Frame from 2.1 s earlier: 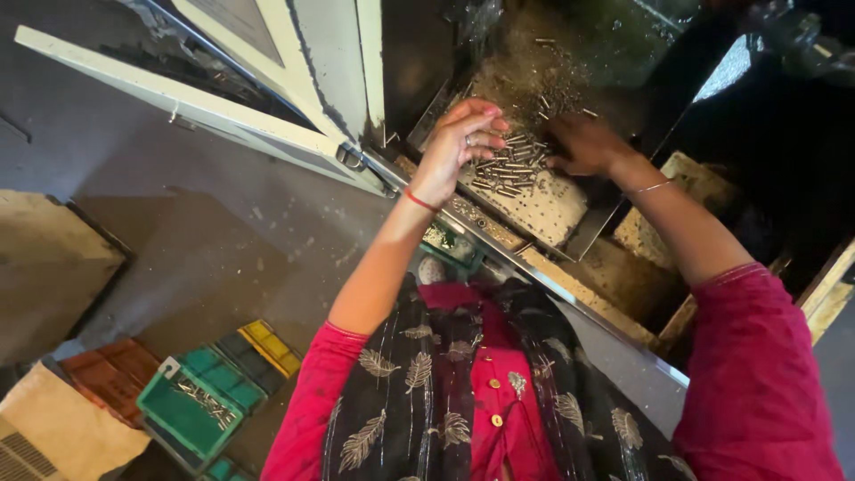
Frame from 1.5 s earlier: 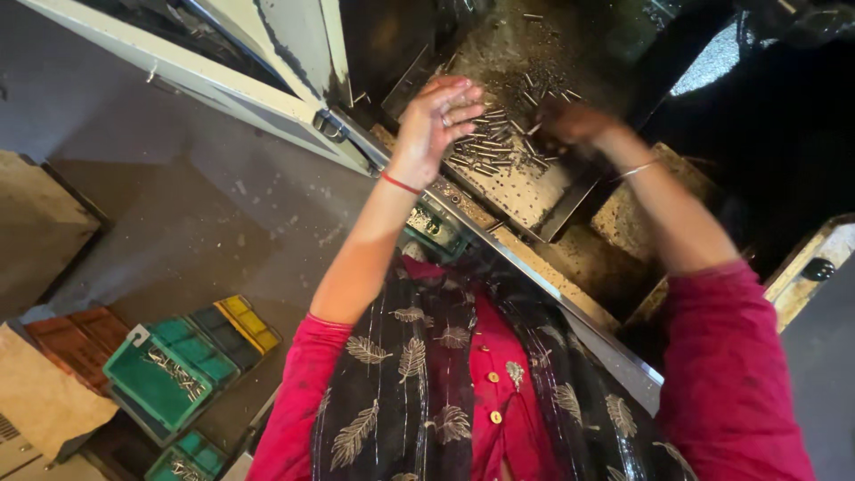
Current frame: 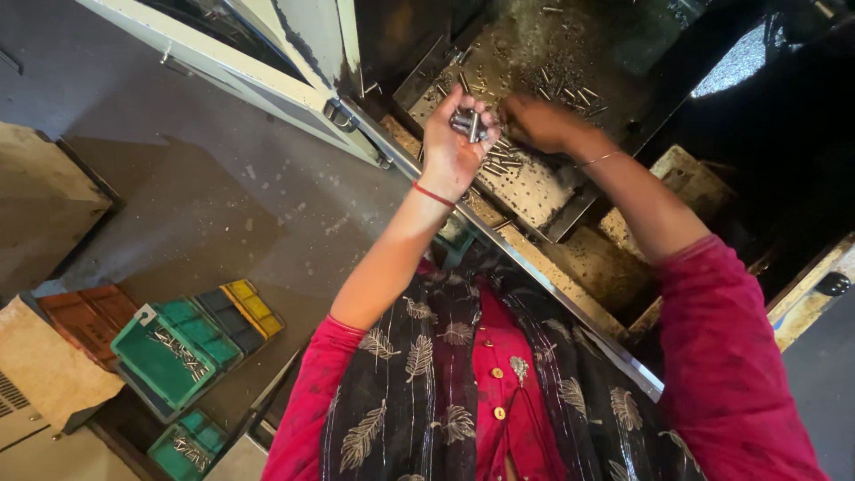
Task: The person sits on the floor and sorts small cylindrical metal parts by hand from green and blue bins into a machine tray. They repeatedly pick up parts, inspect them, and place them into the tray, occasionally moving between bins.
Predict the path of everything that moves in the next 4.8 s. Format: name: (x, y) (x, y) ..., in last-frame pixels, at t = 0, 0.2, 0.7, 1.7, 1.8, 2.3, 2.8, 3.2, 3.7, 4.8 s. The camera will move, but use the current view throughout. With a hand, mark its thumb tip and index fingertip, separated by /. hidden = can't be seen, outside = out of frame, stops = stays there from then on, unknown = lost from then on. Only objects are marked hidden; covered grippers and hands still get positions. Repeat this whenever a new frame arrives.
left hand: (456, 88)/(465, 103) (461, 90)/(470, 100) (449, 91)/(462, 101) (454, 89)/(470, 100) (454, 88)/(470, 99) (455, 88)/(473, 98) (456, 92)/(481, 92) stops
right hand: (512, 132)/(507, 114) (533, 111)/(530, 112) (481, 98)/(477, 79) (498, 178)/(490, 135) (497, 175)/(488, 144) (494, 151)/(499, 129) (484, 109)/(462, 98) (591, 136)/(568, 96) (570, 116)/(588, 101) (597, 156)/(557, 135)

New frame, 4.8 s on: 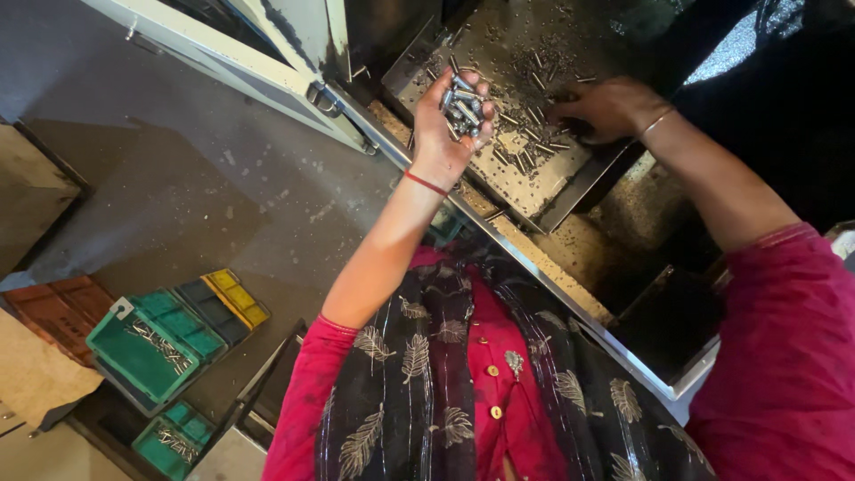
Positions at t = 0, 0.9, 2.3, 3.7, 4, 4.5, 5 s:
large handful of cylindrical metal pins: (462, 110) (462, 109) (457, 102) (439, 93) stops
left hand: (447, 71)/(470, 80) (447, 70)/(469, 80) (443, 68)/(465, 72) (423, 59)/(445, 61) stops
right hand: (587, 142)/(547, 120) (558, 131)/(554, 119) (529, 113)/(545, 115) (529, 84)/(527, 95) (511, 121)/(509, 109) (500, 73)/(489, 89) (439, 102)/(451, 105)

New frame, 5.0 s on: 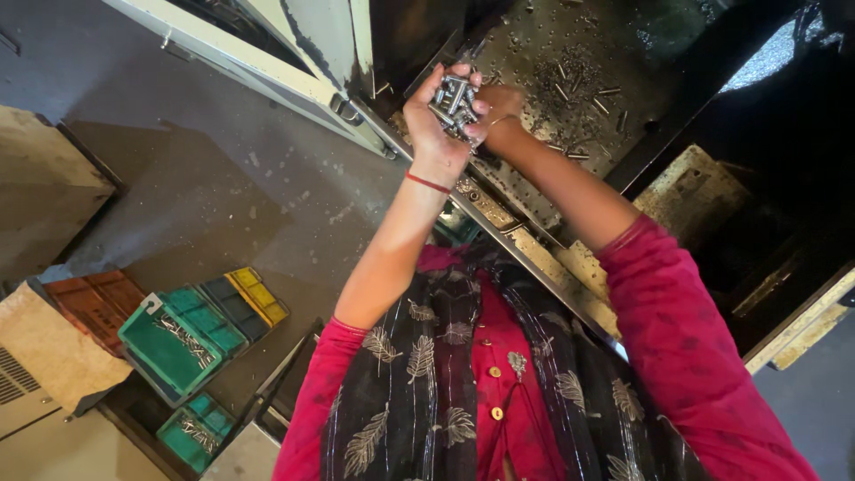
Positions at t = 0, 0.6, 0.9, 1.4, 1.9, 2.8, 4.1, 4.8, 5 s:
right hand: (455, 110)/(467, 113) (450, 117)/(460, 118) (491, 68)/(482, 82) (460, 55)/(450, 61) (455, 56)/(441, 73) (493, 109)/(497, 86) (483, 93)/(485, 88) (470, 93)/(477, 107) (508, 108)/(502, 120)

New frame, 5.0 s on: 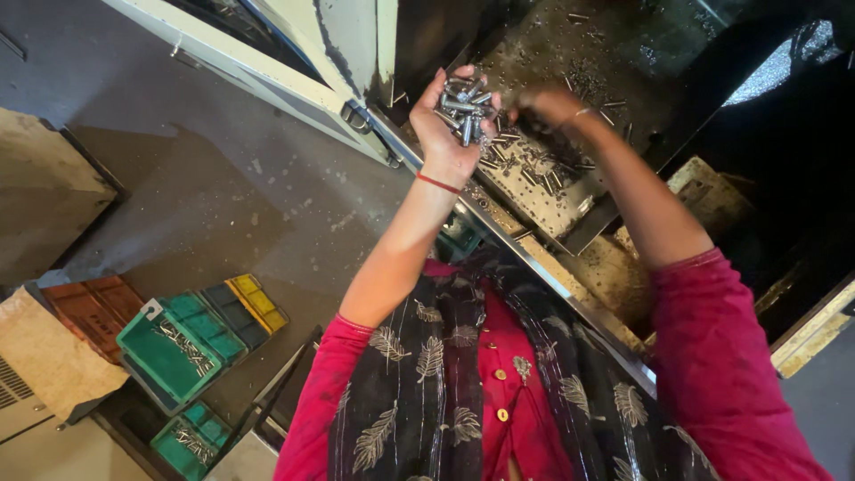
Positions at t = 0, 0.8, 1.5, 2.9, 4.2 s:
large handful of cylindrical metal pins: (465, 108) (462, 107) (463, 107) (451, 99) (448, 98)
left hand: (438, 73)/(466, 72) (436, 73)/(464, 72) (438, 71)/(465, 70) (430, 64)/(451, 64) (427, 63)/(449, 61)
right hand: (515, 101)/(508, 114) (496, 145)/(499, 120) (524, 86)/(512, 106) (495, 156)/(471, 123) (489, 163)/(490, 155)

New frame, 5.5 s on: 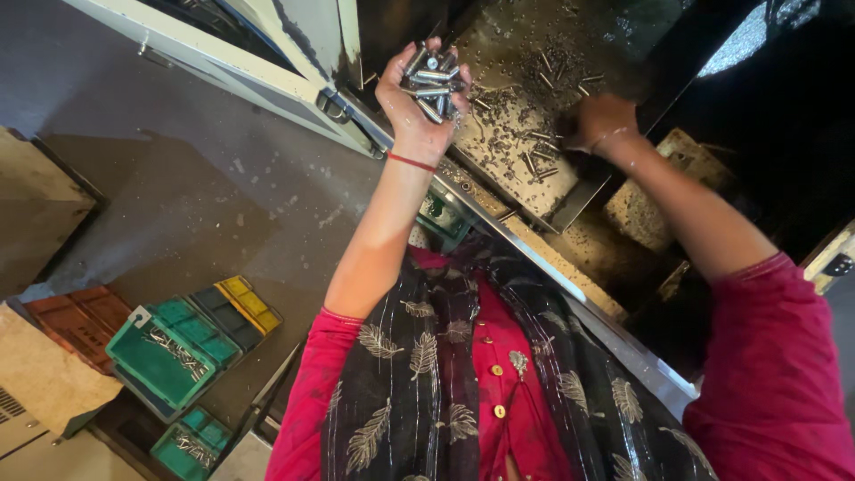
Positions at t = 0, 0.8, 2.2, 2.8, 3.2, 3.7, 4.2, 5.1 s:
large handful of cylindrical metal pins: (432, 84) (432, 80) (448, 83) (505, 86) (470, 131) (279, 371) outside (99, 409)
small handful of cylindrical metal pins: hidden hidden (575, 122) (659, 169) (682, 195) (503, 183) (346, 172) hidden
left hand: (409, 48)/(432, 45) (409, 45)/(431, 41) (428, 47)/(450, 45) (495, 44)/(522, 46) (446, 101)/(474, 100) (244, 376)/(252, 368) outside (27, 467)/(92, 407)
right hand: (571, 148)/(578, 127) (531, 157)/(547, 147) (559, 93)/(553, 111) (713, 120)/(674, 150) (720, 164)/(721, 171) unknown

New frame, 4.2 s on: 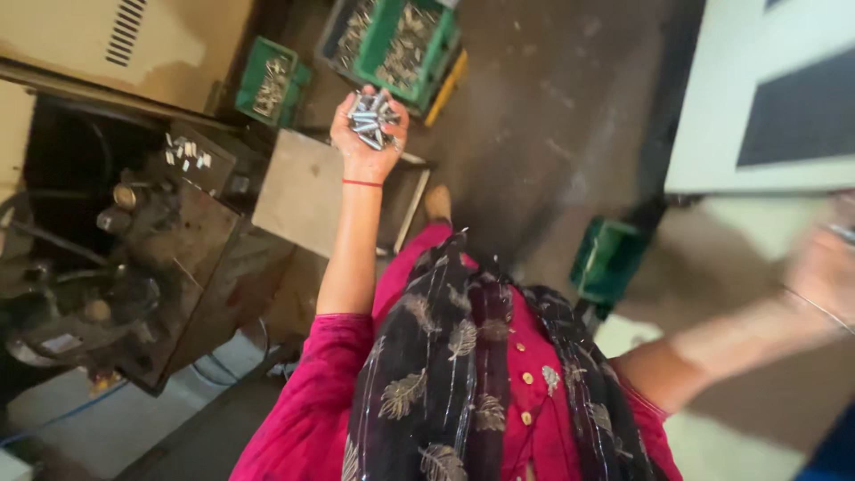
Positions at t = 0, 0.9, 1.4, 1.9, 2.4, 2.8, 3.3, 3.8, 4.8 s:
large handful of cylindrical metal pins: (373, 118) (394, 3) hidden hidden hidden hidden hidden hidden hidden
left hand: (351, 96)/(364, 92) outside outside outside/(821, 77) outside outside outside outside outside
right hand: outside outside (722, 61)/(693, 97) outside outside outside outside outside outside

